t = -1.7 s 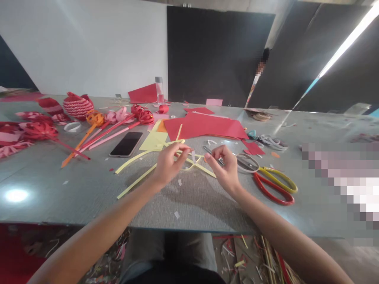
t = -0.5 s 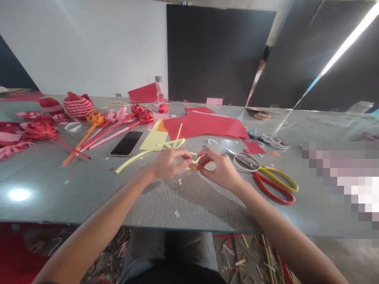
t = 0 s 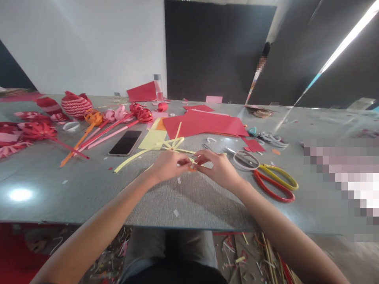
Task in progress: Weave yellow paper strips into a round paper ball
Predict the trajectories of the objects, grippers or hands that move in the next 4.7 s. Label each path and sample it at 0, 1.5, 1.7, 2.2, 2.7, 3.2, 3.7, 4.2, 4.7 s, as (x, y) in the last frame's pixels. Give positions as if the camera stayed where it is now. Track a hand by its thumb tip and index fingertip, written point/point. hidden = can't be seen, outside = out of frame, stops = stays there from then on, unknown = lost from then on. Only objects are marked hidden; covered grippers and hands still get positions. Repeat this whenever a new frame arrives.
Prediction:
small orange paper disc: (193, 166) (194, 165) (195, 164) (195, 162) (196, 163) (200, 167) stops
white tape roll: (246, 161) (246, 161) (246, 161) (246, 161) (239, 158) (201, 145) (205, 148) (202, 152) (204, 151)
left hand: (191, 166)/(191, 168) (193, 162)/(193, 156) (193, 161)/(193, 156) (192, 160)/(192, 159) (192, 161)/(193, 162) (195, 165)/(201, 155) (197, 166)/(201, 152) (197, 162)/(200, 149) (197, 165)/(198, 158)
right hand: (195, 167)/(192, 158) (195, 162)/(200, 152) (200, 158)/(200, 152) (235, 148)/(232, 145) (240, 162)/(241, 161) (205, 157)/(206, 156) (205, 158)/(197, 158) (203, 158)/(197, 159) (201, 157)/(198, 160)

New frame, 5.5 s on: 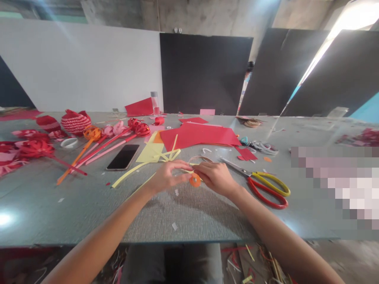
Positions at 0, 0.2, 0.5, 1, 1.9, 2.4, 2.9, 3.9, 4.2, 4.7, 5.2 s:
small orange paper disc: (195, 181) (191, 178) (175, 164) (190, 173) (180, 164) (181, 165) (182, 165) (183, 161) (186, 160) (191, 158) (185, 165)
white tape roll: (200, 162) (205, 160) (245, 133) (234, 166) stops
left hand: (192, 177)/(195, 173) (190, 173)/(200, 173) (181, 166)/(202, 174) (187, 170)/(193, 165) (179, 161)/(178, 154) (179, 161)/(178, 156) (181, 161)/(179, 157) (180, 159)/(175, 151) (184, 160)/(181, 156) (184, 160)/(182, 157) (184, 167)/(183, 168)
right hand: (198, 171)/(193, 172) (201, 170)/(200, 173) (229, 147)/(222, 146) (200, 164)/(199, 166) (189, 158)/(190, 162) (187, 159)/(188, 162) (188, 158)/(188, 161) (189, 158)/(196, 154) (192, 157)/(200, 153) (196, 155)/(202, 151) (191, 158)/(197, 152)

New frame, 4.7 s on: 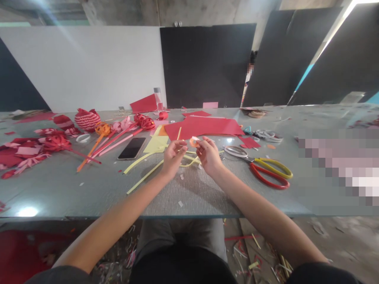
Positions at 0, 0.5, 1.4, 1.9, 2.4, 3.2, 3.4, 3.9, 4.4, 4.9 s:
small orange paper disc: (193, 142) (187, 148) (186, 150) (186, 153) (189, 158) (188, 159) (187, 157) (186, 155) (187, 156) (190, 156)
left hand: (186, 145)/(185, 144) (187, 152)/(187, 153) (183, 146)/(182, 147) (184, 149)/(183, 150) (185, 155)/(185, 157) (185, 158)/(184, 160) (180, 151)/(180, 155) (179, 150)/(181, 152) (178, 151)/(187, 153) (184, 155)/(191, 152)
right hand: (198, 141)/(204, 138) (193, 144)/(199, 139) (187, 149)/(193, 142) (187, 151)/(194, 143) (190, 156)/(185, 146) (191, 158)/(182, 148) (191, 153)/(188, 143) (187, 151)/(192, 141) (189, 154)/(194, 143) (191, 153)/(196, 144)

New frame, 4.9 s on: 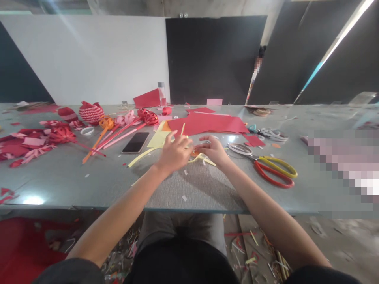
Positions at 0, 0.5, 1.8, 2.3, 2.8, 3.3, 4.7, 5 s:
yellow paper strip bundle: (174, 149) (174, 149) (174, 149) (174, 149) (174, 149) (176, 146) (193, 140) (190, 143)
small orange paper disc: (194, 151) (195, 143) (194, 145) (192, 143) (190, 141) (192, 137) (208, 125) (201, 127)
left hand: (189, 150)/(195, 147) (185, 143)/(191, 143) (191, 149)/(195, 145) (186, 142)/(187, 144) (188, 144)/(190, 145) (171, 144)/(171, 139) (181, 139)/(182, 143) (187, 143)/(178, 142)
right hand: (196, 148)/(201, 140) (197, 140)/(202, 135) (196, 142)/(198, 139) (196, 144)/(198, 139) (194, 145)/(194, 146) (200, 140)/(197, 142) (198, 142)/(207, 131) (196, 143)/(202, 132)

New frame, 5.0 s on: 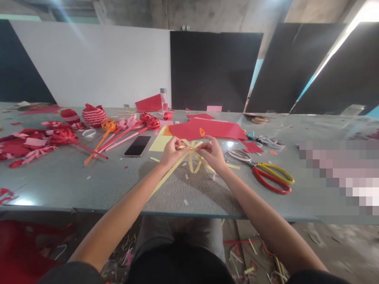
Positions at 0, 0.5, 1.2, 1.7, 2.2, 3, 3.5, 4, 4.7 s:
small orange paper disc: (202, 133) (193, 146) (194, 147) (194, 147) (193, 149) (193, 149) (192, 149) (192, 149) (193, 146)
left hand: (189, 147)/(179, 147) (189, 148)/(192, 144) (192, 147)/(193, 145) (190, 147)/(191, 145) (192, 147)/(183, 141) (193, 148)/(188, 137) (194, 151)/(190, 133) (191, 154)/(188, 134) (194, 150)/(185, 138)
right hand: (197, 148)/(203, 138) (196, 147)/(196, 152) (197, 147)/(197, 152) (197, 147)/(197, 153) (194, 150)/(196, 154) (197, 148)/(201, 144) (197, 149)/(203, 142) stops

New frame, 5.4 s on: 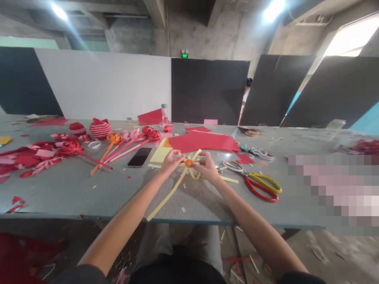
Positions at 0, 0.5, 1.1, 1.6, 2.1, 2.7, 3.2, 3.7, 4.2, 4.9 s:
yellow paper strip bundle: (189, 164) (186, 165) (190, 165) (186, 160) (188, 161) (199, 134) (203, 119) (190, 157) (187, 161) (177, 155)
small orange paper disc: (189, 163) (186, 164) (190, 163) (186, 157) (188, 159) (200, 125) (205, 110) (192, 150) (187, 155) (176, 150)
left hand: (186, 156)/(181, 153) (187, 161)/(181, 152) (189, 162)/(184, 153) (182, 157)/(180, 152) (186, 158)/(184, 153) (168, 144)/(171, 144) (166, 146)/(168, 147) (178, 148)/(189, 157) (181, 153)/(183, 155) (175, 152)/(168, 147)
right hand: (193, 165)/(198, 156) (191, 166)/(196, 158) (195, 164)/(200, 157) (202, 158)/(205, 155) (191, 170)/(192, 157) (204, 126)/(203, 127) (206, 108)/(204, 110) (195, 150)/(196, 150) (192, 156)/(191, 158) (211, 148)/(211, 142)

